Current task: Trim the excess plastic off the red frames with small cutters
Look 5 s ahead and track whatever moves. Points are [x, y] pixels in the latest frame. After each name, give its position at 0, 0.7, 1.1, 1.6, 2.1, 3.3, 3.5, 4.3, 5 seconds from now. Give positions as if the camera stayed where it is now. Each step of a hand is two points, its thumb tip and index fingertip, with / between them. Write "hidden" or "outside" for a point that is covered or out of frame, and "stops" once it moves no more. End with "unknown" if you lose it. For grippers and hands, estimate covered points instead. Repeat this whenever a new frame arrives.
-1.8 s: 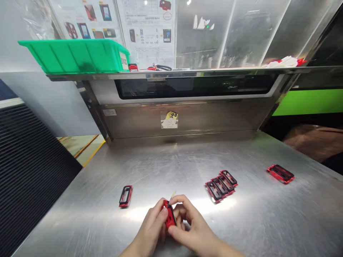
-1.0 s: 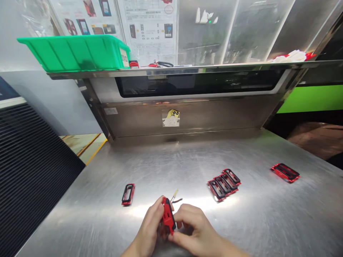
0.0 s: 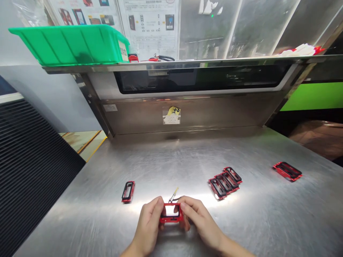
red and black plastic frame: [171, 213] [169, 213] [168, 212] [167, 216] [168, 221] [172, 215] [169, 212] [176, 203] [173, 209]
left hand: [165, 198]/[163, 219] [161, 194]/[160, 221] [165, 194]/[169, 209] [167, 195]/[171, 213] [169, 199]/[173, 224] [176, 204]/[174, 225] [173, 201]/[171, 223] [175, 209]/[179, 216] [167, 198]/[168, 216]
right hand: [179, 202]/[179, 219] [175, 203]/[178, 224] [170, 226]/[170, 225] [167, 234]/[168, 233] [168, 234]/[167, 236] [176, 207]/[178, 224] [169, 225]/[168, 233] [177, 207]/[176, 215] [181, 195]/[181, 207]

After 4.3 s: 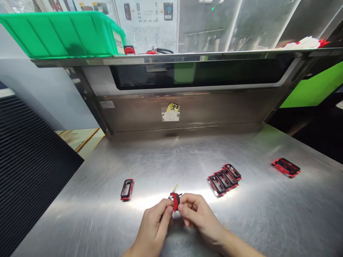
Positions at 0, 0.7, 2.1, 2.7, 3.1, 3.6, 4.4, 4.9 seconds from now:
red and black plastic frame: [175, 201] [172, 207] [172, 207] [169, 213] [164, 213] [171, 216] [162, 198] [165, 205]
small yellow-handled cutters: [175, 190] [175, 190] [175, 190] [175, 190] [175, 190] [175, 190] [175, 202] [174, 199]
left hand: [174, 207]/[178, 213] [166, 196]/[167, 214] [170, 195]/[175, 213] [170, 195]/[177, 231] [165, 195]/[173, 222] [169, 202]/[178, 199] [162, 189]/[168, 201] [165, 193]/[173, 206]
right hand: [177, 206]/[175, 213] [180, 193]/[180, 204] [175, 198]/[170, 210] [174, 206]/[176, 224] [174, 206]/[175, 218] [174, 205]/[174, 211] [176, 203]/[175, 203] [172, 206]/[172, 197]

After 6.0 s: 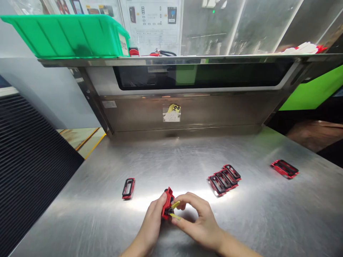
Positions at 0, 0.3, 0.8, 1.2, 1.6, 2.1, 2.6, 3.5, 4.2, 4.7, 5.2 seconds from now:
red and black plastic frame: [167, 203] [169, 204] [163, 205] [164, 207] [166, 209] [167, 210] [168, 213] [149, 190] [137, 188] stops
red and black plastic frame: [216, 186] [216, 186] [216, 186] [216, 186] [216, 186] [216, 186] [216, 186] [216, 186] [217, 180] [199, 186] [192, 197]
small yellow-handled cutters: [173, 210] [174, 211] [181, 193] [182, 200] [184, 195] stops
left hand: [164, 193]/[171, 206] [169, 194]/[174, 210] [165, 193]/[164, 220] [168, 195]/[164, 222] [168, 196]/[164, 226] [169, 196]/[167, 225] [168, 198]/[172, 226] [152, 186]/[145, 191] unknown
right hand: [173, 217]/[174, 206] [174, 213]/[174, 210] [180, 192]/[179, 185] [181, 193]/[176, 195] [180, 196]/[174, 206] [180, 197]/[176, 210] [180, 197]/[176, 211] [188, 188]/[183, 193] [214, 180]/[217, 184] [200, 187]/[201, 196] [197, 198]/[198, 204]

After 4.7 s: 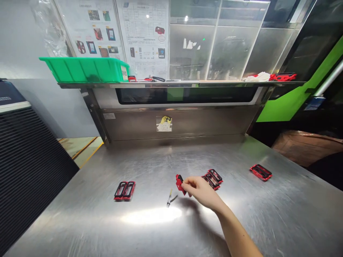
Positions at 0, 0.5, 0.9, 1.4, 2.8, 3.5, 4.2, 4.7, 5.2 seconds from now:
red and black plastic frame: [181, 184] [173, 191] [165, 197] [161, 207] [161, 210] [167, 211] [166, 200] [163, 202] [160, 200]
right hand: [182, 186]/[184, 194] [176, 191]/[178, 199] [166, 194]/[170, 204] [161, 198]/[163, 214] [163, 202]/[160, 218] [165, 200]/[164, 216] [162, 200]/[169, 210] [163, 201]/[168, 213] [161, 211]/[160, 219]

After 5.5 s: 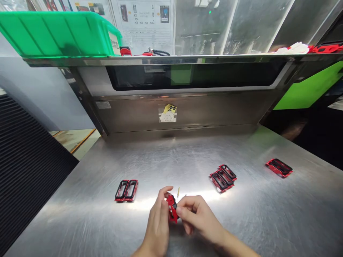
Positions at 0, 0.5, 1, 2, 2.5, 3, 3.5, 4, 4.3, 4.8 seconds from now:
red and black plastic frame: [171, 208] [177, 215] [177, 214] [175, 197] [177, 197] [171, 200] [169, 202] [169, 202] [172, 201] [168, 207]
left hand: [166, 196]/[173, 193] [178, 201]/[188, 232] [179, 201]/[185, 233] [167, 195]/[170, 199] [172, 198]/[177, 202] [165, 191]/[165, 208] [165, 188]/[167, 205] [169, 189]/[170, 204] [165, 190]/[171, 207] [166, 192]/[169, 210]
right hand: [175, 209]/[175, 221] [179, 200]/[180, 217] [179, 198]/[181, 217] [181, 196]/[182, 207] [178, 201]/[179, 211] [180, 195]/[178, 210] [174, 194]/[172, 205] [174, 196]/[174, 207] [176, 194]/[178, 205] [177, 196]/[178, 208]

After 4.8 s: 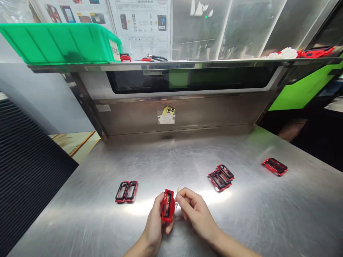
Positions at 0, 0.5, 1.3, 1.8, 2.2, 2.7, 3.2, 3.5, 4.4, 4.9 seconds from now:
red and black plastic frame: [168, 206] [174, 203] [162, 198] [165, 202] [166, 201] [166, 202] [166, 203] stops
small yellow-handled cutters: [177, 198] [177, 198] [177, 197] [177, 196] [174, 202] [172, 204] [172, 205] [171, 207] [175, 201] [179, 193]
left hand: [166, 192]/[168, 210] [165, 204]/[176, 206] [162, 186]/[168, 193] [164, 188]/[171, 203] [164, 187]/[169, 207] [167, 187]/[172, 206] [167, 188]/[170, 205] [168, 188]/[169, 205] [164, 188]/[168, 209] [162, 190]/[166, 207]
right hand: [176, 195]/[177, 207] [176, 193]/[180, 204] [182, 203]/[179, 200] [177, 200]/[175, 189] [176, 206]/[174, 195] [171, 211]/[169, 200] [170, 211]/[168, 203] [169, 212]/[166, 206] [175, 201]/[174, 201] [182, 196]/[176, 189]

